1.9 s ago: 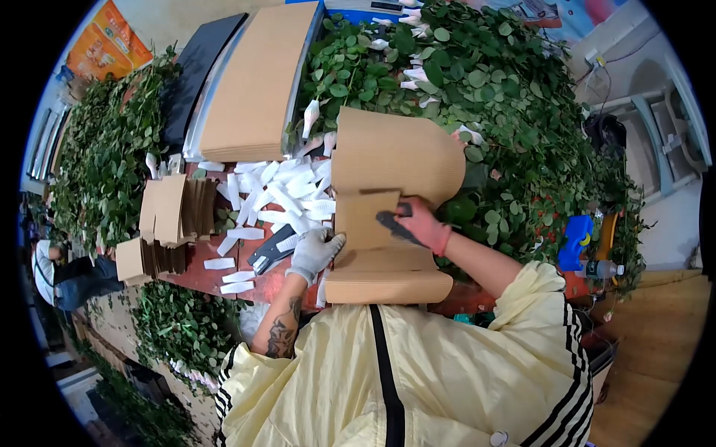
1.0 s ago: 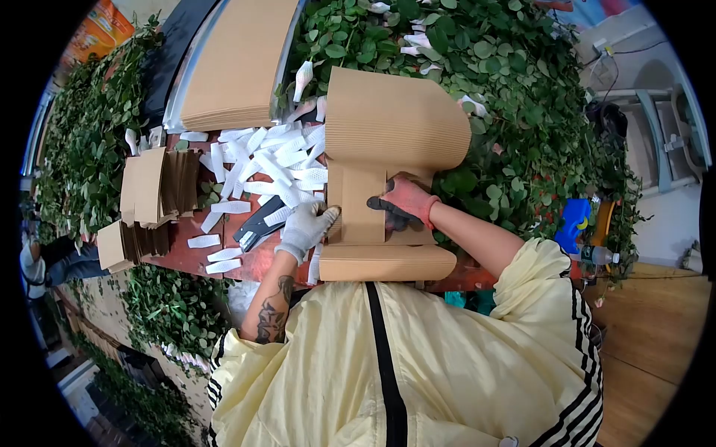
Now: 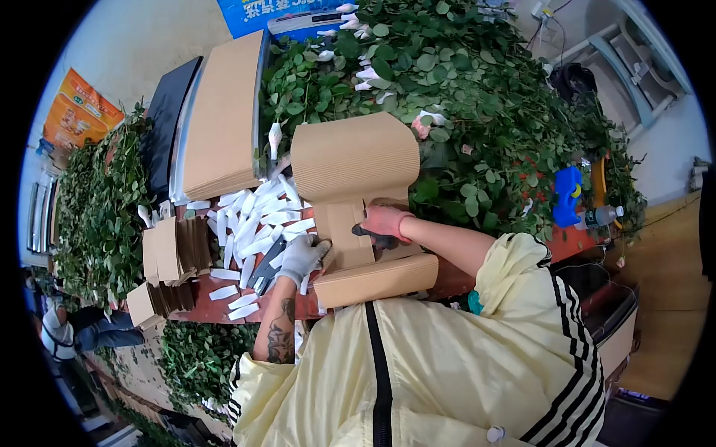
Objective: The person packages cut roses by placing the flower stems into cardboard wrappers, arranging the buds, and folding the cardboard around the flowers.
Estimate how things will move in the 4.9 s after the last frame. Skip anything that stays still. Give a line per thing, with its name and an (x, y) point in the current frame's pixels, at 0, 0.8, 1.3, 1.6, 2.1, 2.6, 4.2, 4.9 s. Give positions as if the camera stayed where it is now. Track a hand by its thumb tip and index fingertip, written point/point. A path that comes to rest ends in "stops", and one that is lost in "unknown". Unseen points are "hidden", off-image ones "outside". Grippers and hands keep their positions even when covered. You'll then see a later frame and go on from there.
small cardboard insert: (348, 235) (339, 225) (346, 219) stops
curled corrugated cardboard wrapper: (360, 197) (362, 198) (358, 180) stops
leafy bunch of netted roses: hidden hidden (404, 79) (404, 79) (411, 74) (409, 71) outside outside
left hand: (328, 243)/(323, 250) (372, 281)/(358, 269) (359, 276)/(356, 275) (365, 266)/(364, 269) (364, 265)/(363, 262) (366, 266)/(365, 259) (365, 265)/(367, 261) (369, 282)/(360, 271)
right hand: (360, 229)/(368, 232) (360, 239)/(373, 224) (407, 69)/(406, 46) (404, 60)/(395, 47) (416, 65)/(416, 49) (416, 60)/(418, 51) outside (439, 68)/(430, 50)

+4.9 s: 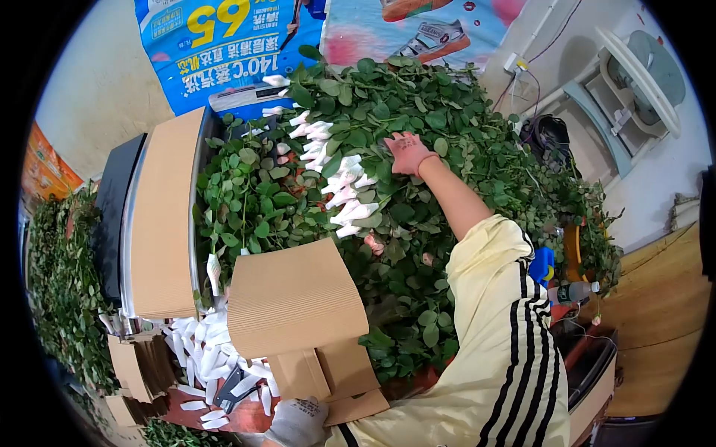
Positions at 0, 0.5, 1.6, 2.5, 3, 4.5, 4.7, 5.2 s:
curled corrugated cardboard wrapper: (304, 334) (305, 338) (309, 352) (298, 358) (309, 353) (307, 344) stops
bunch of pink netted roses: (392, 168) (414, 109) (703, 198) (382, 410) (324, 379) stops
left hand: (327, 429)/(317, 416) (329, 427)/(320, 417) (327, 428)/(319, 414) (314, 434)/(309, 419) (319, 431)/(321, 415) (299, 388)/(288, 367) (294, 384)/(284, 365) (297, 392)/(298, 374)
right hand: (398, 162)/(387, 138) (415, 115)/(415, 94) unknown

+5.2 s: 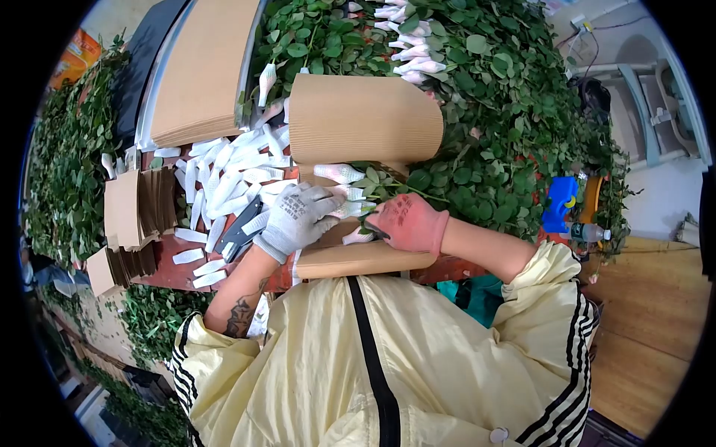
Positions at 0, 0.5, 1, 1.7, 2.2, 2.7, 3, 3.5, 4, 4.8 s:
bunch of pink netted roses: (373, 200) (374, 202) (371, 199) (370, 203) (371, 202) (379, 202) (395, 214) (380, 214) (371, 207) (366, 204)
pale pink rose: hidden hidden hidden hidden hidden hidden (400, 147) (408, 184) (351, 234) (351, 234)
left hand: (333, 221)/(341, 196) (333, 221)/(336, 196) (339, 217)/(326, 191) (333, 206)/(337, 192) (341, 225)/(349, 200) (356, 241)/(366, 209) (353, 241)/(363, 217) (338, 231)/(345, 190) (339, 222)/(336, 195) (331, 211)/(329, 200)
right hand: (389, 233)/(386, 225) (379, 210)/(375, 193) (379, 196)/(379, 180) (384, 231)/(382, 224) (373, 240)/(368, 226) (412, 211)/(414, 196) (480, 213)/(480, 199) (521, 206)/(518, 176) (384, 217)/(385, 201) (375, 212)/(378, 208)

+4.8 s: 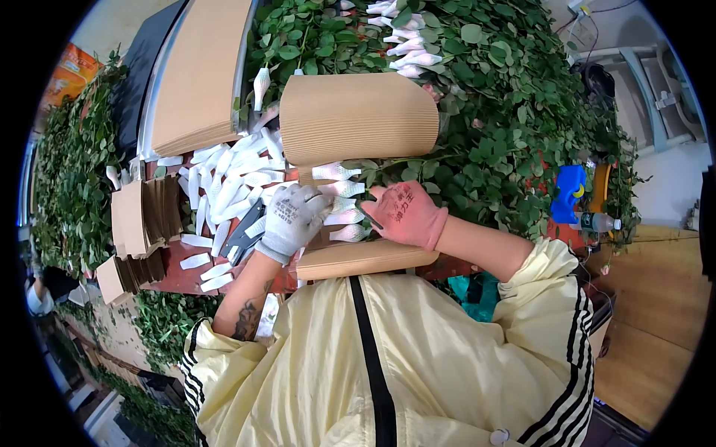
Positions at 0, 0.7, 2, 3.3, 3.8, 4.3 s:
pale pink rose: (350, 232) (350, 232) (346, 234) (334, 235) stops
white mesh bud sleeve: (345, 234) (345, 234) (345, 234) (329, 235) (329, 237) (274, 222)
left hand: (330, 211)/(327, 199) (331, 206)/(331, 191) (332, 231)/(335, 214) (325, 242)/(312, 229) (315, 243)/(313, 235) (261, 233)/(263, 220)
right hand: (374, 210)/(376, 205) (368, 219)/(369, 211) (367, 239)/(371, 220) (359, 238)/(363, 221) (369, 237)/(368, 220) (370, 239)/(368, 221)

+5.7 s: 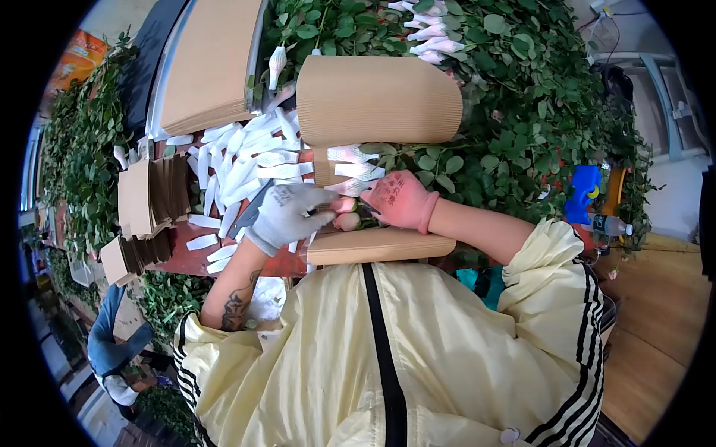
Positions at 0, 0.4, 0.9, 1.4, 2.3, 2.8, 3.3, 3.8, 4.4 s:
pale pink rose: (348, 221) (348, 221) (348, 221) (348, 221) (348, 221) (348, 221) (347, 222) (353, 222) (374, 227)
pink rose: (345, 205) (346, 205) (343, 205) (345, 205) (344, 205) (344, 205) (338, 205) (325, 206) (346, 205)
left hand: (333, 217)/(337, 197) (334, 216)/(336, 202) (291, 203)/(290, 195) (335, 213)/(332, 204) (330, 208)/(326, 202) (323, 215)/(328, 205) (306, 211)/(311, 207) (304, 215)/(307, 201) (341, 212)/(346, 207)
right hand: (373, 210)/(379, 200) (372, 206)/(375, 200) (377, 217)/(372, 198) (373, 217)/(372, 195) (373, 215)/(373, 195) (375, 214)/(372, 195) (375, 228)/(376, 212) (373, 222)/(372, 211) (396, 228)/(388, 213)

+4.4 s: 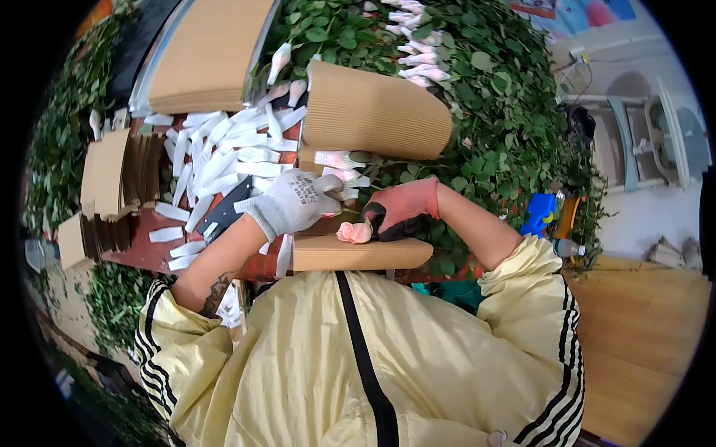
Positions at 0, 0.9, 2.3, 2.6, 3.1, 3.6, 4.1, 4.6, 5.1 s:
bunch of pink netted roses: (368, 184) (379, 195) (391, 197) (401, 197) (418, 228) (406, 222) (400, 205) (401, 201) hidden
pale pink rose: (355, 232) (553, 169) (613, 349) (470, 372) hidden hidden hidden hidden hidden
pink rose: (332, 208) hidden hidden hidden hidden (379, 252) hidden hidden hidden
rose with white netted bud: hidden (450, 111) hidden hidden (417, 182) (399, 177) (509, 138) (666, 257) (471, 204)
left hand: (326, 214)/(331, 210) (344, 220)/(345, 206) (369, 218)/(380, 194) (375, 214)/(387, 191) (401, 194)/(438, 187) (421, 186)/(432, 148) (342, 227)/(363, 213) (341, 227)/(359, 215) (473, 273)/(493, 174)
right hand: (378, 234)/(368, 221) (538, 195)/(530, 177) (607, 332)/(606, 327) (472, 368)/(488, 354) (456, 342)/(475, 326) (432, 211)/(436, 186) (529, 195)/(537, 171) (640, 248)/(643, 243) (522, 213)/(536, 193)

